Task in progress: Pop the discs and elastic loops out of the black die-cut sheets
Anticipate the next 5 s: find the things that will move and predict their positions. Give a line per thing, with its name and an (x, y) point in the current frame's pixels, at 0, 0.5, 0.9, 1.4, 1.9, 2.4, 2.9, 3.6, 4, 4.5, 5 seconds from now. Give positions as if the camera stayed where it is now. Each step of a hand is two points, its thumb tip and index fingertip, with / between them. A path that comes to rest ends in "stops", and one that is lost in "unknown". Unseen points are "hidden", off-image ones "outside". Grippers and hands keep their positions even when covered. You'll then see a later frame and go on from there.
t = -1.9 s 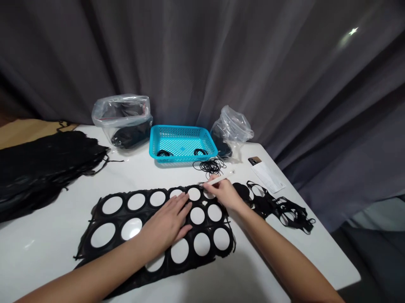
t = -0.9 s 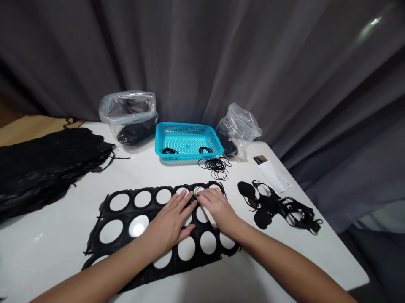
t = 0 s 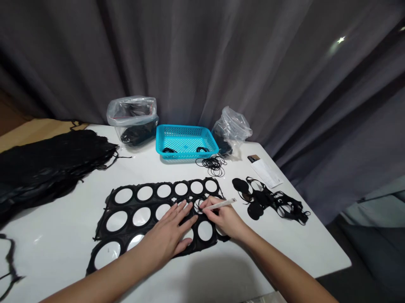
white pen-shaped tool: (220, 205) (220, 204) (219, 207) (216, 217) (230, 197) (224, 233) (227, 231) (208, 214) (204, 241) (212, 204) (208, 195)
bunch of black elastic loops: (200, 205) (199, 206) (200, 206) (200, 204) (212, 204) (204, 229) (217, 211) (189, 230) (184, 237) (206, 196) (182, 215)
left hand: (188, 236)/(198, 217) (189, 237)/(199, 218) (190, 238)/(200, 217) (189, 238)/(199, 218) (190, 260)/(203, 240) (187, 266)/(204, 245) (185, 266)/(204, 246) (168, 280)/(186, 252) (168, 280)/(187, 254) (165, 278)/(185, 256) (183, 225)/(186, 189)
right hand: (205, 209)/(205, 212) (205, 206)/(206, 210) (203, 211)/(205, 215) (208, 205)/(204, 206) (211, 204)/(215, 206) (208, 235)/(213, 243) (221, 220)/(214, 215) (189, 227)/(193, 228) (188, 247)/(192, 253) (209, 204)/(205, 207) (187, 208)/(197, 207)

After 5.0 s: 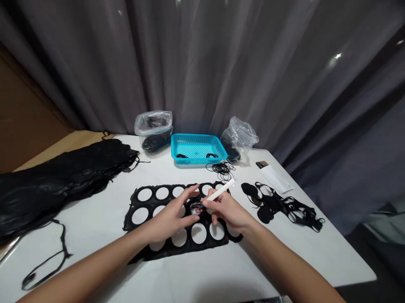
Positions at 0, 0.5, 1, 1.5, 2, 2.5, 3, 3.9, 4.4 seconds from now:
white pen-shaped tool: (220, 192) (221, 196) (212, 209) (211, 218) (226, 168) (207, 188) (204, 212) (190, 192) (189, 212)
bunch of black elastic loops: (197, 209) (197, 208) (197, 207) (195, 207) (215, 169) (194, 189) (193, 191) (177, 193) (176, 194)
left hand: (198, 217)/(200, 188) (194, 206)/(198, 198) (186, 237)/(198, 219) (184, 236)/(197, 220) (181, 241)/(196, 223) (190, 220)/(192, 201) (189, 219)/(194, 201) (177, 223)/(178, 202) (176, 224)/(178, 204)
right hand: (202, 202)/(209, 203) (209, 201)/(214, 202) (198, 213)/(203, 219) (203, 207)/(200, 209) (217, 169)/(218, 172) (194, 194)/(199, 198) (194, 204)/(192, 205) (178, 198)/(183, 202) (179, 203)/(176, 204)

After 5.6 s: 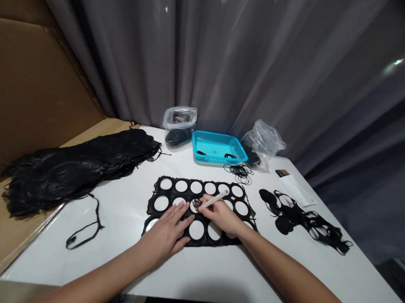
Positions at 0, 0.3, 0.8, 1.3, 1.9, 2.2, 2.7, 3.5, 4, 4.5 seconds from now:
white pen-shaped tool: (215, 199) (212, 205) (220, 180) (239, 170) (217, 222) (214, 233) (207, 258) (196, 222) (194, 232) (194, 235)
bunch of black elastic loops: (197, 204) (195, 206) (214, 175) (223, 174) (201, 222) (199, 228) (195, 229) (179, 230) stops
left hand: (186, 235)/(195, 217) (185, 236)/(195, 216) (184, 235)/(195, 218) (184, 235)/(195, 218) (182, 263)/(196, 242) (180, 266)/(196, 246) (176, 263)/(195, 246) (164, 273)/(176, 249) stops
right hand: (199, 208)/(204, 210) (199, 209)/(205, 214) (217, 179)/(218, 184) (223, 171)/(228, 174) (198, 231)/(209, 236) (199, 239)/(203, 245) (201, 235)/(197, 238) (179, 239)/(187, 241) (178, 241)/(184, 247) (178, 242)/(183, 249)

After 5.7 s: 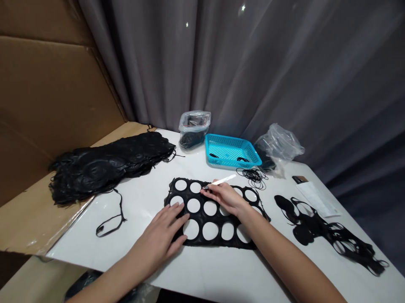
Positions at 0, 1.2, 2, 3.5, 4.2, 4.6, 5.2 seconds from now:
white pen-shaped tool: (221, 181) (208, 207) (217, 168) (217, 166) (216, 168) (210, 183) (209, 184)
bunch of black elastic loops: (206, 187) (195, 204) (204, 175) (204, 173) (203, 177) (201, 181) (201, 181)
left hand: (183, 234)/(190, 217) (184, 234)/(194, 216) (189, 218)/(192, 198) (189, 214)/(194, 198) (198, 173)/(200, 160) (189, 210)/(195, 197) (188, 210)/(195, 196)
right hand: (206, 186)/(212, 187) (196, 212)/(200, 218) (202, 174)/(208, 176) (202, 172)/(208, 173) (205, 176)/(211, 178) (198, 190)/(200, 193) (198, 190)/(199, 193)

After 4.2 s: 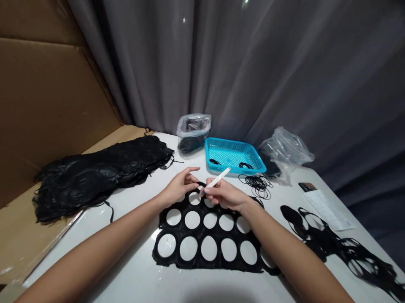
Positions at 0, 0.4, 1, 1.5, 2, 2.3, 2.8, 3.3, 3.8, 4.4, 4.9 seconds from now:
white pen-shaped tool: (216, 180) (210, 195) (209, 196) (211, 179) (241, 169) (221, 171) (192, 182) (200, 174) (189, 196) (197, 167) (201, 172)
bunch of black elastic loops: (202, 189) (200, 193) (200, 193) (206, 173) (228, 172) (207, 181) (182, 182) (187, 183) (175, 197) (191, 165) (184, 184)
left hand: (197, 184)/(199, 168) (187, 225)/(194, 210) (187, 225)/(194, 209) (186, 225)/(193, 210) (185, 225)/(192, 209) (176, 222)/(177, 206) (175, 223)/(176, 207) (175, 224)/(176, 207) (174, 224)/(176, 207) (173, 224)/(176, 209) (162, 220)/(166, 209)
right hand: (205, 190)/(211, 190) (197, 203)/(199, 206) (197, 202)/(199, 206) (210, 179)/(205, 181) (225, 171)/(229, 174) (203, 175)/(207, 177) (183, 186)/(187, 190) (183, 185)/(191, 185) (177, 202)/(182, 205) (196, 167)/(193, 168) (183, 182)/(190, 181)

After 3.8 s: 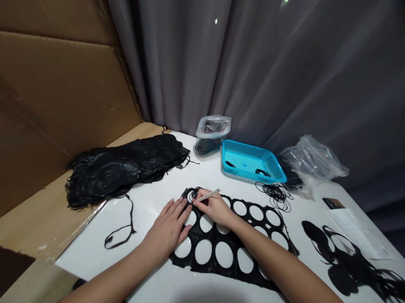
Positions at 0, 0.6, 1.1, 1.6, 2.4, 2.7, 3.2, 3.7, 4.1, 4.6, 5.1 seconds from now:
white pen-shaped tool: (207, 196) (215, 168) (221, 174) (205, 213) (214, 171) (217, 177) (201, 246) (201, 251) (197, 285) (231, 194) (279, 199)
bunch of black elastic loops: (192, 196) (209, 165) (203, 184) (192, 209) (208, 169) (200, 188) (184, 246) (182, 248) (181, 246) (207, 217) (253, 216)
left hand: (190, 223)/(192, 206) (189, 222)/(192, 207) (180, 217)/(184, 206) (184, 251)/(188, 230) (183, 249)/(189, 231) (174, 261)/(182, 248) (176, 290)/(185, 269) (176, 291)/(185, 269) (176, 289)/(186, 270) (183, 253)/(191, 228) (254, 224)/(262, 187)
right hand: (195, 202)/(199, 205) (215, 167)/(211, 169) (202, 181)/(208, 182) (191, 224)/(197, 227) (211, 172)/(211, 175) (200, 185)/(204, 186) (185, 260)/(192, 266) (186, 260)/(190, 267) (186, 261)/(185, 264) (209, 212)/(217, 209) (263, 222)/(257, 213)

